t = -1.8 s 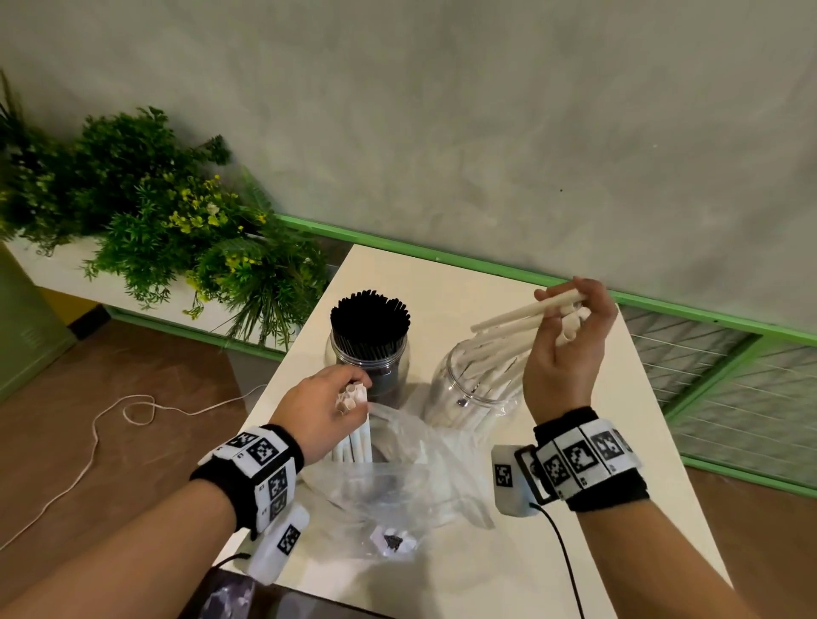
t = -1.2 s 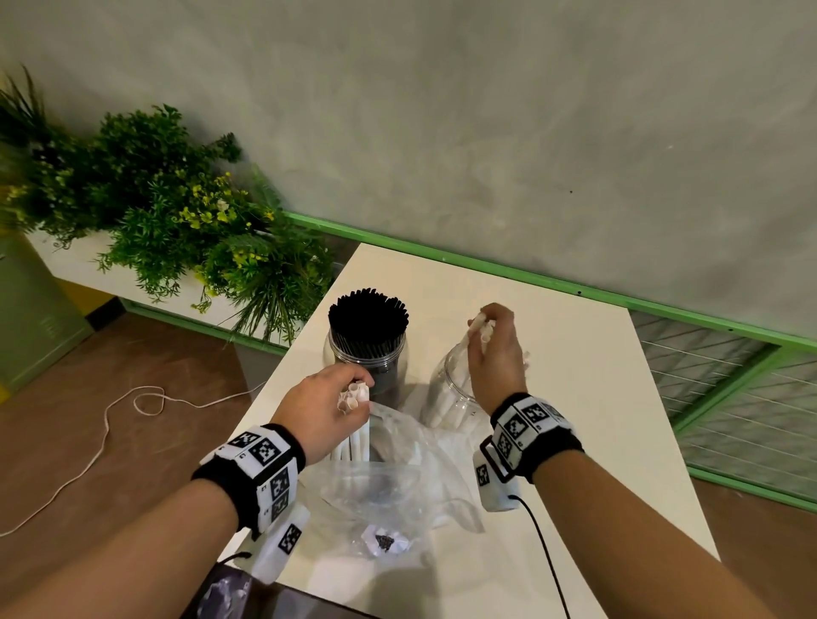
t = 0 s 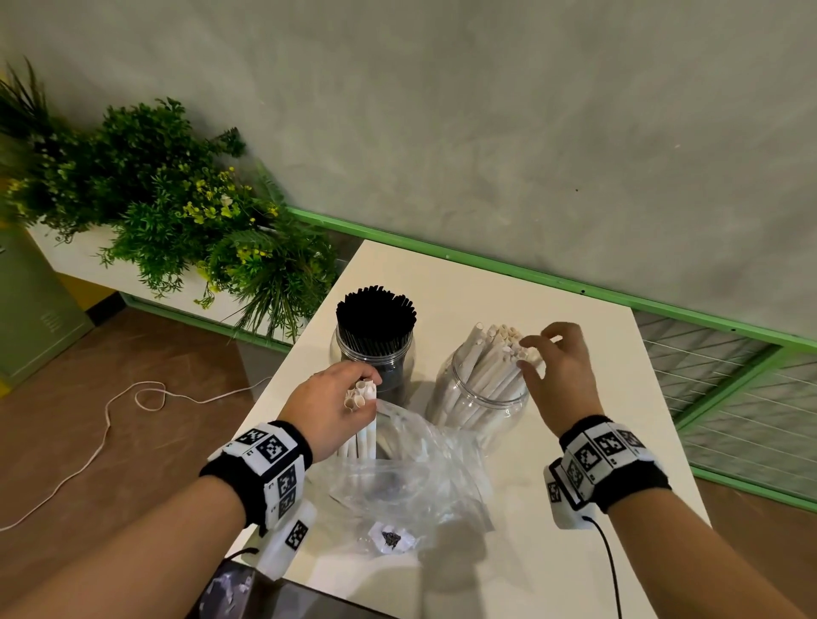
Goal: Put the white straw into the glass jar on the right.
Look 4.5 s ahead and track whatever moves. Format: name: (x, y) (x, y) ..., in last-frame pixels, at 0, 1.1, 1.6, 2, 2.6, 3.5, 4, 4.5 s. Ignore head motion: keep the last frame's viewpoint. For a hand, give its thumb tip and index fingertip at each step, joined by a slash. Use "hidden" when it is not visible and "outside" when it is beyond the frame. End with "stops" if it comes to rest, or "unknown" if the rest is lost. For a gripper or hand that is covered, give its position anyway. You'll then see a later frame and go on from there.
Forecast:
bunch of white wrapped straws: hidden hidden (365, 413) (372, 409) (488, 334) (517, 322) (501, 338) hidden
bunch of white wrapped straws: (360, 428) (340, 421) (327, 422) (334, 419) (343, 427) stops
left hand: (376, 405)/(381, 385) (358, 420)/(346, 353) (341, 414)/(346, 393) (350, 405)/(354, 387) (352, 392)/(355, 380) stops
right hand: (524, 366)/(525, 349) (354, 425)/(370, 350) (342, 419)/(346, 393) (351, 408)/(357, 396) (514, 291)/(557, 245) (539, 290)/(565, 249) (503, 314)/(525, 282) (482, 400)/(470, 385)

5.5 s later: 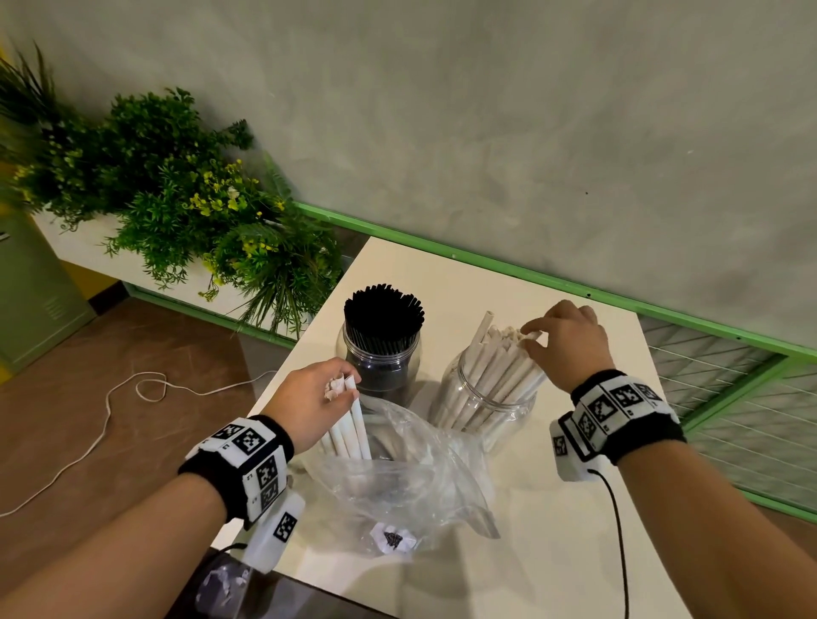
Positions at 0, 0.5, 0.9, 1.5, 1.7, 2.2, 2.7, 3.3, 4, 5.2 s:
bunch of white wrapped straws: (346, 428) (348, 427) (346, 427) (348, 425) (348, 425) (347, 424) (347, 426) (348, 425) (347, 425) (318, 402)
left hand: (353, 390)/(358, 380) (355, 390)/(360, 380) (352, 390)/(358, 383) (354, 387)/(360, 378) (353, 388)/(359, 380) (352, 389)/(358, 379) (353, 392)/(357, 384) (353, 391)/(358, 383) (354, 392)/(358, 379) (347, 419)/(341, 392)
right hand: (528, 338)/(527, 330) (522, 359)/(537, 326) (500, 333)/(526, 308) (469, 344)/(468, 317) (476, 347)/(495, 304) (470, 350)/(480, 332) (492, 332)/(487, 314) (461, 346)/(471, 307) (482, 308)/(488, 285) (337, 442)/(338, 413)

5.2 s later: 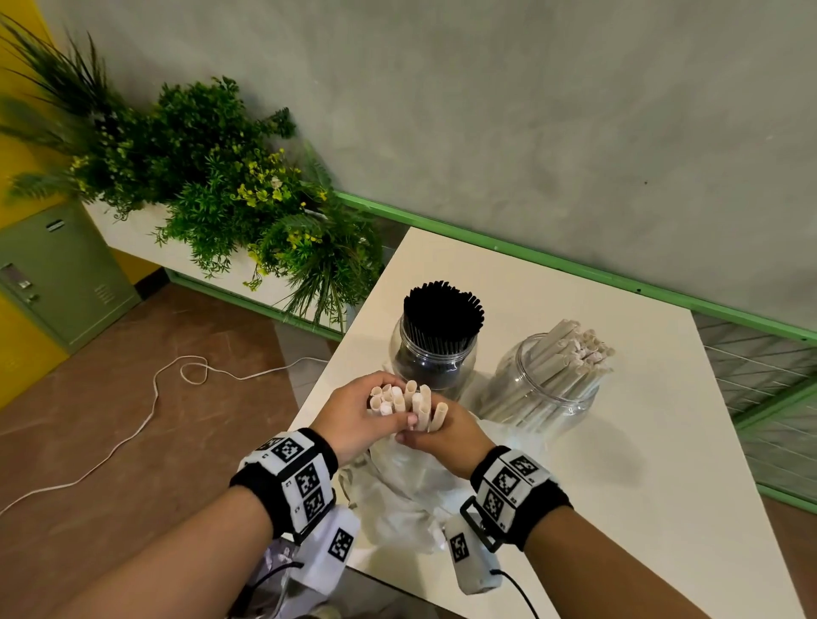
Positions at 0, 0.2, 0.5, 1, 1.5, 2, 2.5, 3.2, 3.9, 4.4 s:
bunch of white wrapped straws: (426, 411) (430, 413) (459, 404) (589, 340) (610, 317) hidden hidden hidden hidden hidden
bunch of white wrapped straws: (387, 403) (387, 405) (390, 404) (401, 415) (403, 415) (408, 417) (414, 418) (432, 408) (612, 338) (630, 320)
left hand: (416, 421)/(410, 394) (417, 420)/(413, 401) (413, 413)/(408, 396) (420, 410)/(411, 398) (421, 408)/(410, 399) (423, 406)/(413, 398) (429, 414)/(418, 393) (439, 426)/(440, 391) (479, 361)/(491, 338) (508, 381)/(518, 358)
right hand: (402, 441)/(401, 412) (406, 437)/(406, 408) (426, 411)/(430, 407) (604, 299)/(616, 291) (605, 297)/(639, 282) (547, 337)/(556, 300) (433, 417)/(433, 357) (410, 441)/(410, 396) (632, 308)/(628, 298) (655, 291)/(647, 282)

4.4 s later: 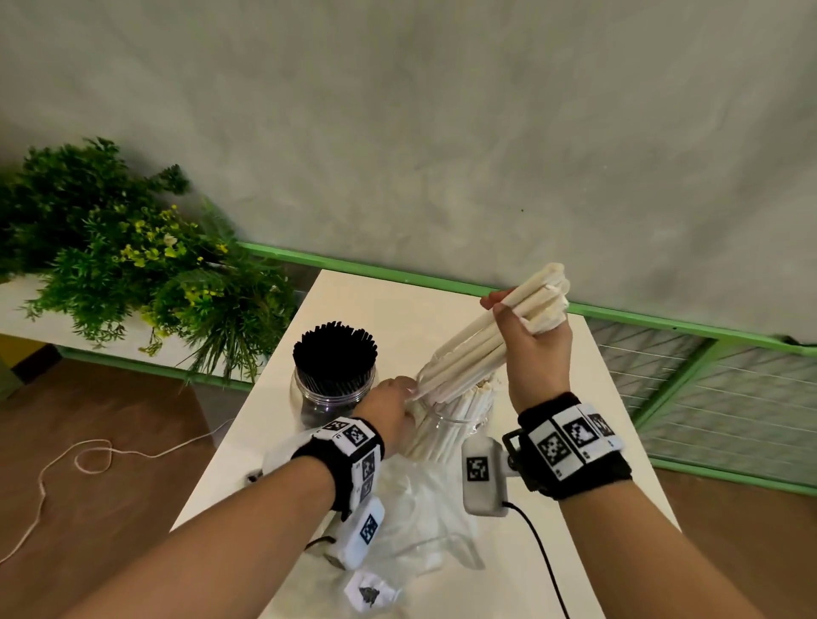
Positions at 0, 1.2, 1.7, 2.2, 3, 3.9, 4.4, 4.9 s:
bunch of white wrapped straws: (493, 337) (475, 358) (453, 382) (458, 376) hidden hidden hidden hidden
left hand: (406, 412)/(415, 387) (433, 422)/(433, 414) (433, 400)/(412, 357) (483, 403)/(449, 362) (448, 389)/(454, 360) (458, 405)/(416, 355) (461, 346)/(450, 349) (432, 379)/(427, 354)
right hand: (501, 309)/(494, 302) (469, 334)/(469, 326) (461, 376)/(493, 332) (446, 423)/(463, 373) (466, 407)/(468, 361) (455, 418)/(499, 358) (441, 409)/(472, 347) (459, 407)/(488, 346)

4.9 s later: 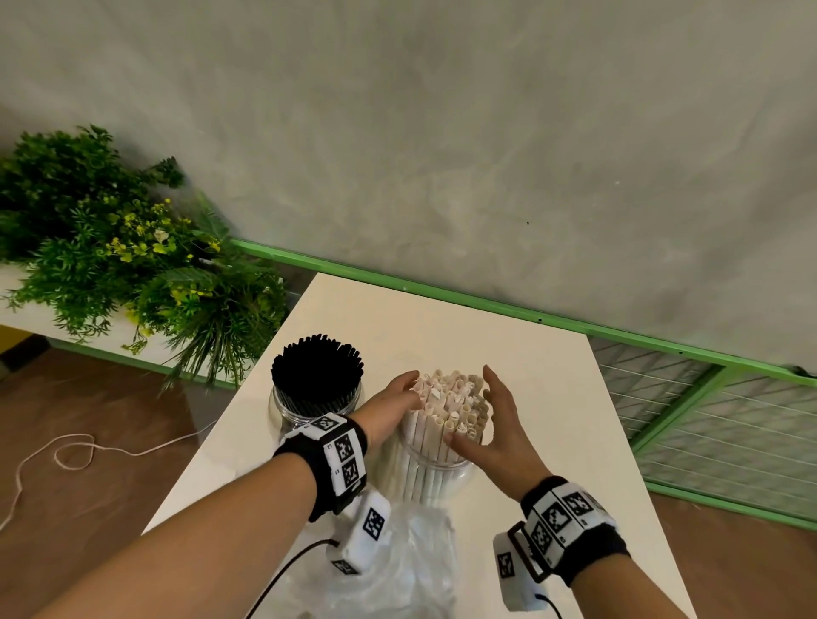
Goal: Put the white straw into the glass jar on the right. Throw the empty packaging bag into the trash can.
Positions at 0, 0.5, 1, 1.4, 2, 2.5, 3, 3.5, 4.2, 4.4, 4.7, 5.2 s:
translucent plastic packaging bag: (398, 564) (398, 564) (398, 564) (398, 564) (331, 559) (310, 537) (277, 495) (291, 449) (251, 414) (230, 419) (302, 351) (287, 432)
left hand: (420, 403)/(418, 374) (412, 408)/(410, 383) (366, 417)/(376, 402) (230, 471)/(230, 466) (257, 483)/(251, 462) (272, 448)/(253, 443) (225, 453)/(230, 403) (166, 337)/(161, 353) (50, 249)/(50, 262) (28, 231)/(47, 238) (184, 426)/(207, 420) (165, 407)/(172, 432)
right hand: (447, 437)/(483, 371) (427, 412)/(459, 357) (430, 426)/(422, 399) (411, 579)/(403, 584) (475, 597)/(431, 559) (405, 528)/(432, 486) (363, 390)/(354, 382) (528, 325)/(517, 316) (389, 461)/(383, 463) (431, 433)/(418, 447) (441, 412)/(422, 426) (420, 473)/(424, 470)

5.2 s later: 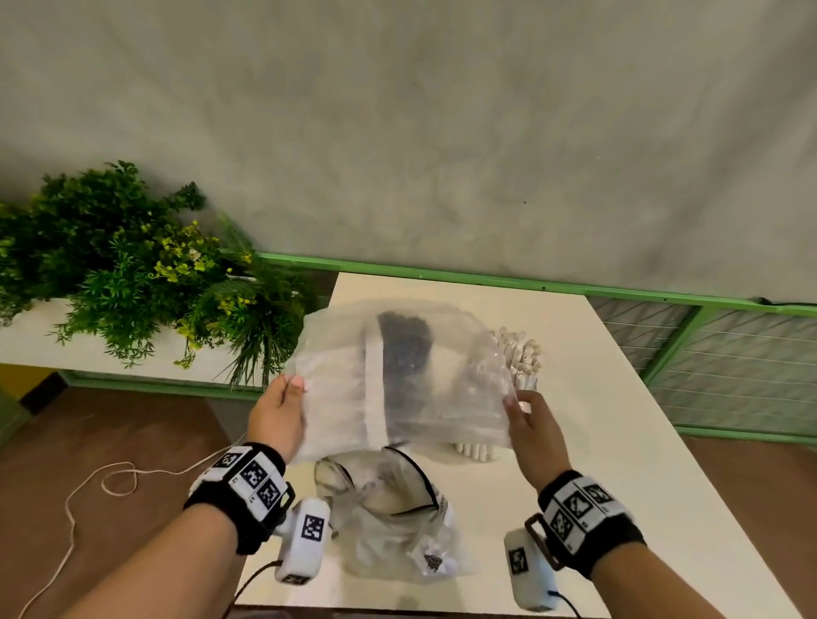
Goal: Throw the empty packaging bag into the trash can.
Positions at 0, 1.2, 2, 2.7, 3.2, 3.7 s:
translucent plastic packaging bag: (402, 379) (403, 398) (387, 361) (420, 369) (415, 375) (381, 407)
left hand: (297, 376)/(307, 395) (306, 409)/(318, 372) (340, 333)/(353, 341) (391, 344)/(437, 343) (431, 405)/(432, 334) (357, 347)/(364, 349)
right hand: (506, 398)/(505, 398) (492, 408)/(487, 364) (475, 357)/(480, 334) (369, 437)/(453, 325) (411, 418)/(433, 364) (436, 450)/(430, 402)

